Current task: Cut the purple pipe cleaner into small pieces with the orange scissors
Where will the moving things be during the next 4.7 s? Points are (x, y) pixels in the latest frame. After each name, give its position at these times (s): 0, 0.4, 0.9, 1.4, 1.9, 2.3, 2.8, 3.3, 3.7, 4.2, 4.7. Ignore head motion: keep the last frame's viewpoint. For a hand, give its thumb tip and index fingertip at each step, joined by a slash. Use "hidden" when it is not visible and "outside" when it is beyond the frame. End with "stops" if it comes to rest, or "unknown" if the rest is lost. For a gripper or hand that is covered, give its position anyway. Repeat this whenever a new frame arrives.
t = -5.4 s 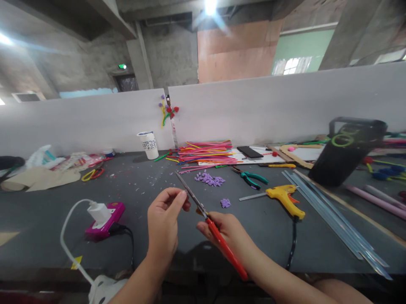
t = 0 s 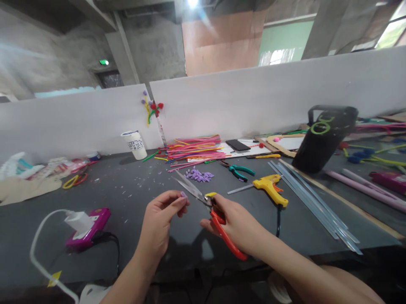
orange-handled scissors: (211, 206) (208, 211) (207, 211) (205, 210) (205, 208) (214, 196) (215, 196) (213, 195) (210, 208) stops
small purple pipe cleaner piece: (183, 195) (175, 192) hidden hidden hidden (189, 197) (205, 212) hidden hidden hidden hidden
left hand: (186, 198)/(184, 198) (177, 196)/(176, 194) (177, 194)/(177, 194) (175, 194)/(177, 193) (172, 193)/(173, 192) (192, 200)/(190, 201) (208, 214)/(209, 218) (204, 213)/(209, 216) (185, 199)/(185, 202) (179, 197)/(181, 201) (178, 196)/(179, 202)
right hand: (203, 222)/(212, 214) (206, 223)/(214, 218) (205, 222)/(214, 216) (203, 220)/(215, 216) (203, 220)/(217, 216) (201, 207)/(206, 212) (205, 210)/(207, 210) (205, 206)/(209, 208) (204, 223)/(215, 213) (207, 220)/(217, 215) (205, 220)/(215, 215)

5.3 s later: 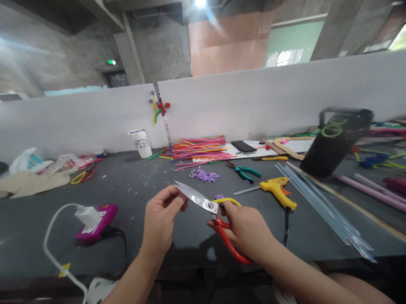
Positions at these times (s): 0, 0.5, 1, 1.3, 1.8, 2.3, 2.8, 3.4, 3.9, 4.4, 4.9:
orange-handled scissors: (214, 210) (224, 197) (220, 200) (218, 199) (218, 210) (215, 210) (214, 211) (214, 212) (225, 195) (221, 199) (223, 198)
small purple pipe cleaner piece: hidden (207, 204) (215, 216) hidden hidden hidden hidden hidden (216, 219) (211, 212) (207, 206)
left hand: (185, 194)/(188, 194) (209, 208)/(208, 213) (212, 214)/(214, 215) (213, 218)/(218, 221) (192, 197)/(192, 200) (186, 196)/(188, 197) (186, 196)/(188, 196) (186, 193)/(187, 195) (217, 219)/(218, 223) (215, 222)/(220, 222) (207, 209)/(207, 210)
right hand: (211, 220)/(223, 218) (213, 208)/(218, 211) (220, 216)/(219, 215) (218, 214)/(218, 215) (213, 223)/(223, 214) (212, 221)/(222, 216) (212, 221)/(222, 218) (211, 222)/(222, 222) (215, 212)/(217, 215) (222, 216)/(222, 216) (215, 214)/(221, 212)

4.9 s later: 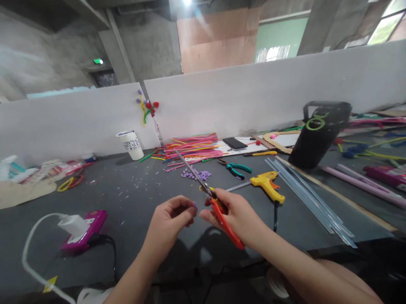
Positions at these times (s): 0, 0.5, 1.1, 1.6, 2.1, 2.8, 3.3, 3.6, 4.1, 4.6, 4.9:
orange-handled scissors: (211, 197) (208, 213) (207, 213) (206, 213) (214, 197) (210, 201) (212, 204) (208, 210) (205, 212) stops
small purple pipe cleaner piece: (195, 207) (175, 195) (173, 193) (171, 194) (192, 206) (188, 201) (185, 198) (180, 198) (174, 193) (182, 198) (187, 200)
left hand: (196, 210)/(196, 211) (176, 198)/(175, 194) (176, 198)/(175, 197) (176, 197)/(176, 199) (194, 208)/(193, 211) (206, 220)/(209, 220) (187, 201)/(185, 204) (180, 197)/(178, 200) (175, 197)/(175, 195) (176, 197)/(177, 199) (176, 197)/(176, 198)
right hand: (203, 214)/(210, 211) (205, 228)/(214, 218) (204, 225)/(215, 218) (203, 224)/(214, 219) (203, 209)/(208, 211) (211, 218)/(211, 216) (204, 220)/(215, 213) (202, 227)/(214, 219) (199, 228)/(212, 217) (200, 226)/(212, 220) (201, 224)/(213, 220)

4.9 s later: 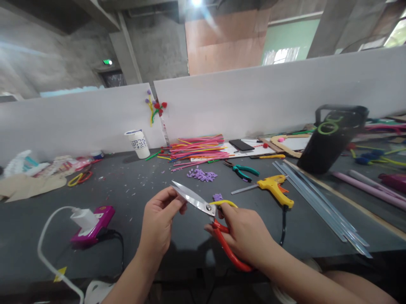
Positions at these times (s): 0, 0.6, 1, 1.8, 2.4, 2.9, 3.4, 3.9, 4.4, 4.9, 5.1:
orange-handled scissors: (212, 212) (223, 192) (220, 200) (222, 195) (220, 195) (221, 195) (222, 190) (235, 174) (237, 176) (243, 171) (239, 173)
small purple pipe cleaner piece: (196, 200) (204, 205) (207, 208) (213, 216) (212, 214) (212, 215) (203, 202) hidden hidden hidden hidden
left hand: (185, 196)/(186, 197) (205, 207)/(206, 211) (216, 223)/(217, 224) (215, 219)/(214, 222) (210, 214)/(212, 216) (213, 217)/(213, 219) (204, 207)/(203, 210) (205, 207)/(209, 210) (215, 198)/(217, 200) (195, 178)/(197, 182) (200, 178)/(203, 179)
right hand: (208, 224)/(221, 220) (210, 205)/(215, 209) (215, 217)/(216, 217) (214, 209)/(214, 211) (213, 212)/(215, 212) (213, 213)/(215, 211) (213, 203)/(214, 204) (224, 186)/(231, 192) (225, 186)/(231, 190) (231, 183)/(240, 191) (229, 184)/(238, 192)

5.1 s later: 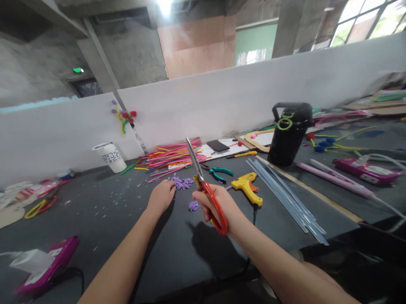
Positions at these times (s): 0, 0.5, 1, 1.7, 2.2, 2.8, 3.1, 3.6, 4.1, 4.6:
orange-handled scissors: (202, 182) (201, 184) (191, 192) (181, 202) (178, 213) (186, 197) (191, 195) (193, 195) (180, 227) (175, 229)
small purple pipe cleaner piece: hidden (175, 186) (174, 208) hidden hidden (180, 221) (168, 209) (154, 193) (136, 217) (126, 220)
left hand: (175, 188)/(179, 188) (178, 184)/(177, 179) (173, 205)/(172, 202) (159, 221)/(161, 214) (173, 236)/(175, 234) (178, 225)/(176, 224) (166, 201)/(164, 199) (157, 193)/(154, 193) (136, 220)/(136, 219) (129, 223)/(129, 223)
right hand: (194, 195)/(201, 203) (192, 198)/(197, 201) (183, 208)/(186, 209) (171, 216)/(174, 221) (174, 228)/(175, 228) (175, 212)/(184, 213) (180, 209)/(188, 210) (182, 208)/(189, 210) (172, 245)/(187, 235) (169, 246)/(185, 235)

